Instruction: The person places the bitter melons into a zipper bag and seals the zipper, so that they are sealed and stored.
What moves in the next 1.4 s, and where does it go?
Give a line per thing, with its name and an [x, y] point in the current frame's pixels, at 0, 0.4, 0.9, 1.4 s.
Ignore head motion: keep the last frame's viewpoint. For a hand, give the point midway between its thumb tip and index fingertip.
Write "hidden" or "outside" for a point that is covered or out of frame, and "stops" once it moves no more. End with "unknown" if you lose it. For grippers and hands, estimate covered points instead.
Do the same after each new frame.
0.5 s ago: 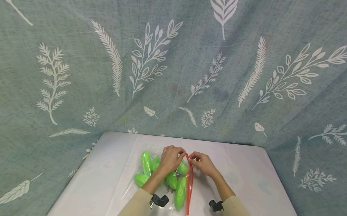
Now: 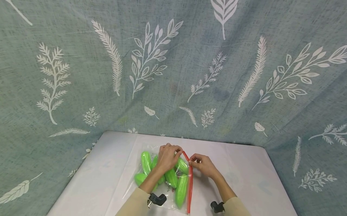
clear red-zippered bag of green bitter melons: [162, 178] [165, 178] [171, 181] [172, 183]
left hand: [176, 151] [174, 150] [163, 147] [154, 147]
right hand: [182, 161] [185, 163] [192, 167] [199, 166]

